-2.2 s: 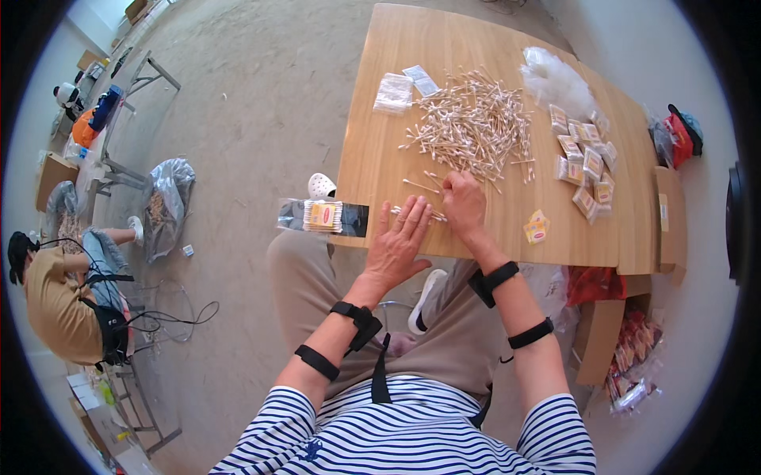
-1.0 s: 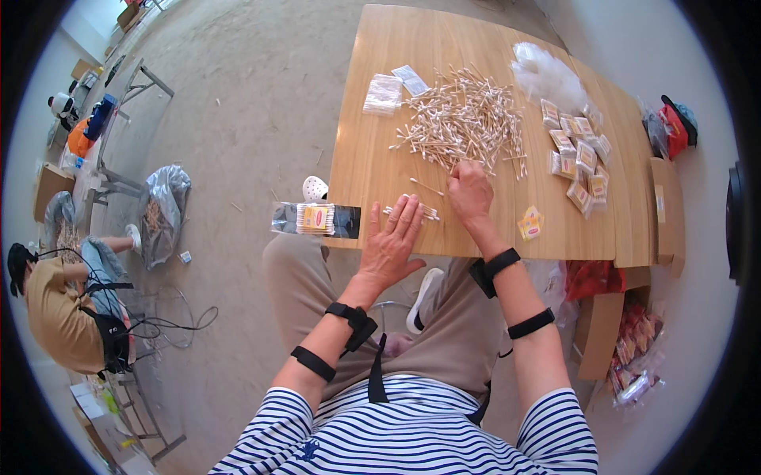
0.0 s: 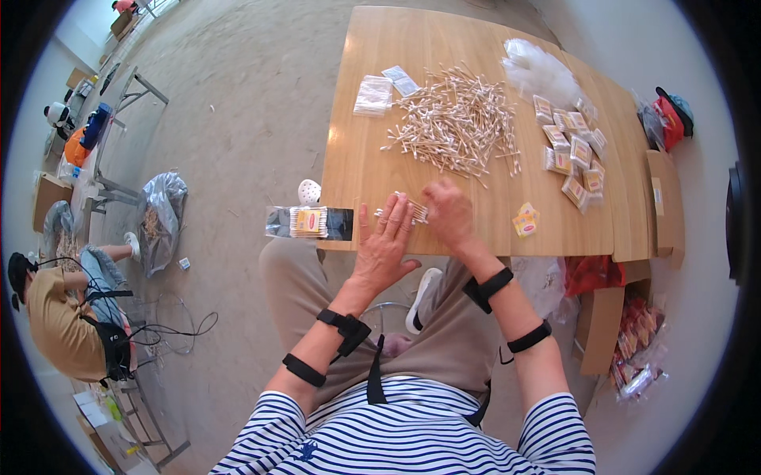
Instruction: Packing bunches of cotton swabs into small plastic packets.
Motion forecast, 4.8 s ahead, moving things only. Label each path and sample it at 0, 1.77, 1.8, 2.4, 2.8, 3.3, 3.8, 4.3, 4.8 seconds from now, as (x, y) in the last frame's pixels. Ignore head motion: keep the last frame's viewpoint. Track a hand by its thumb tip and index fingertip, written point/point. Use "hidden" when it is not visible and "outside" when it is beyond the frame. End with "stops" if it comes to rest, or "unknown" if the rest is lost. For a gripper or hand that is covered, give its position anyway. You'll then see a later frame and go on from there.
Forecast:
right hand: (427, 200)/(427, 199) (465, 179)/(466, 179) (465, 178)/(465, 179) (427, 186)/(429, 184) (444, 174)/(448, 170) (464, 176)/(465, 176) (465, 190)/(471, 186) (509, 160)/(517, 153) (490, 136)/(487, 122)

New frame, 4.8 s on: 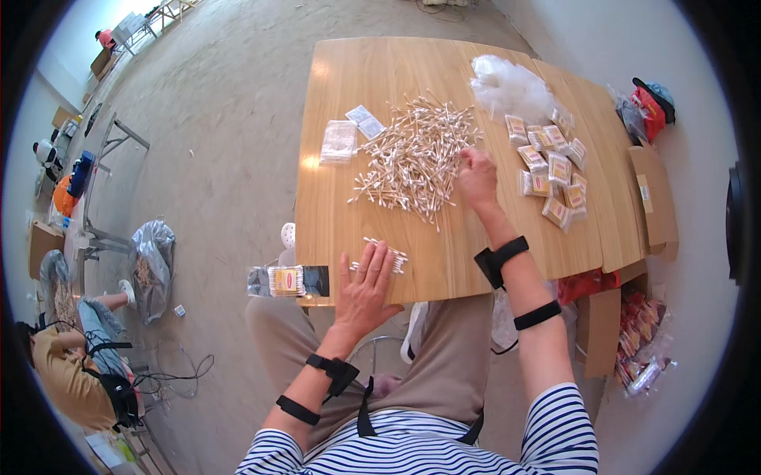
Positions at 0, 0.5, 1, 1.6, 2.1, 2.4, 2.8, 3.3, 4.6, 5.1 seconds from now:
bunch of cotton swabs: (379, 260) (382, 264) (384, 259) (381, 259) (380, 261) (381, 263) (377, 263) (373, 255) (363, 264) (365, 265)
left hand: (399, 311)/(389, 253) (402, 314)/(391, 256) (401, 310)/(393, 253) (397, 311)/(387, 246) (400, 314)/(390, 246) (399, 314)/(389, 249) (384, 299)/(383, 251) (379, 281)/(374, 248) (336, 250)/(345, 226) (361, 289)/(349, 257)
right hand: (466, 165)/(462, 151) (433, 146)/(457, 125) (421, 160)/(417, 145) (494, 178)/(509, 160) (474, 159)/(484, 160) (436, 164)/(441, 168) (405, 284)/(417, 230) (390, 291)/(386, 243) (371, 292)/(369, 243) (368, 290)/(369, 244)

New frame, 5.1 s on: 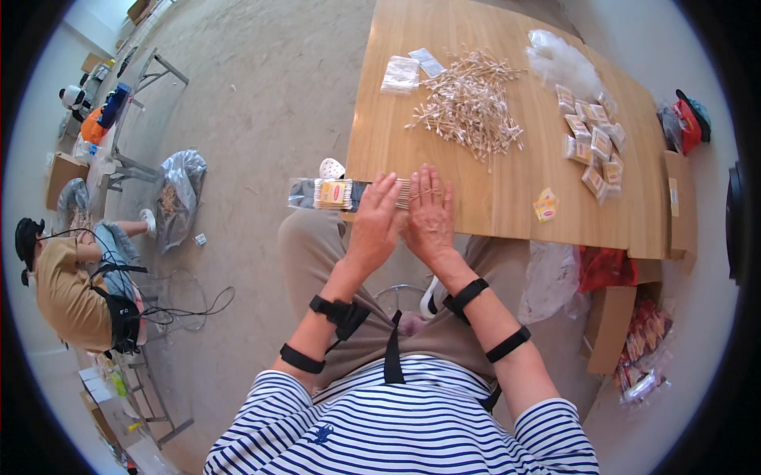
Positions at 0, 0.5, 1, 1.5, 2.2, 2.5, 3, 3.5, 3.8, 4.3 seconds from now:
left hand: (403, 216)/(396, 182) (396, 239)/(400, 196) (402, 253)/(396, 204) (390, 235)/(392, 207) (391, 222)/(396, 202) (392, 221)/(397, 202) (391, 218)/(394, 201) (390, 218)/(394, 199) (388, 212)/(392, 194) (390, 208)/(392, 189)

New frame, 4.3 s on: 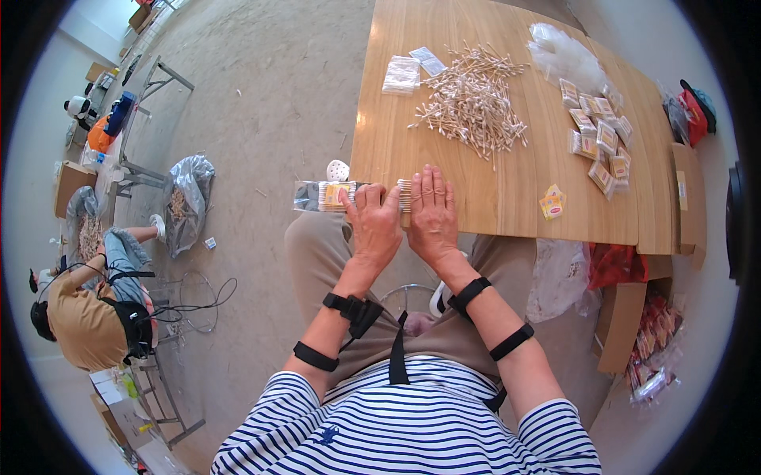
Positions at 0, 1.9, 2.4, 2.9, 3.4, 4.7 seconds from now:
left hand: (396, 209)/(397, 190) (386, 171)/(401, 163) (392, 229)/(396, 196) (394, 226)/(400, 188) (394, 216)/(398, 182) (390, 228)/(387, 185)
right hand: (416, 212)/(420, 176) (407, 213)/(415, 180) (409, 211)/(416, 180) (407, 209)/(413, 179) (423, 235)/(440, 184) (409, 232)/(416, 182)

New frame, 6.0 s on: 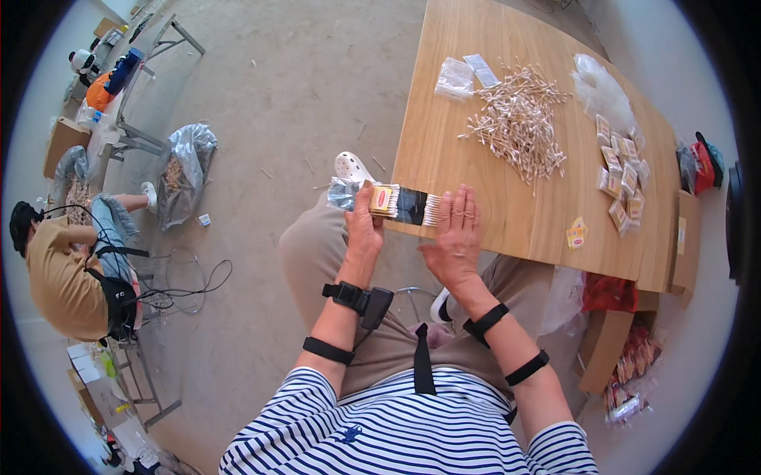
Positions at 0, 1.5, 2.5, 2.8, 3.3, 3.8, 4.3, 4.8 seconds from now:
bunch of cotton swabs: (438, 211) (414, 202) (414, 205) (412, 204) (410, 204) (408, 203) stops
left hand: (367, 185)/(364, 181) (370, 186)/(368, 181) (370, 186)/(367, 181) (371, 186)/(367, 181) (371, 185)/(369, 182) (353, 185)/(356, 181) stops
right hand: (426, 245)/(449, 194) (413, 218)/(417, 182) (400, 246)/(437, 185) (395, 242)/(434, 185) (391, 237)/(428, 185) stops

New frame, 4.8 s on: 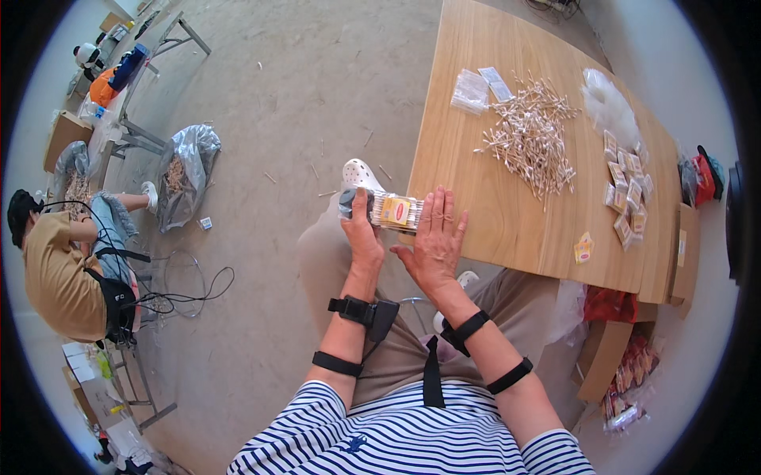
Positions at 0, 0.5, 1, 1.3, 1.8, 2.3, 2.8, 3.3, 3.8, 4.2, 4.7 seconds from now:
bunch of cotton swabs: (415, 215) (411, 215) (412, 214) (408, 216) (404, 214) (403, 213) (400, 214) (400, 212) (400, 212) (396, 211) (390, 208)

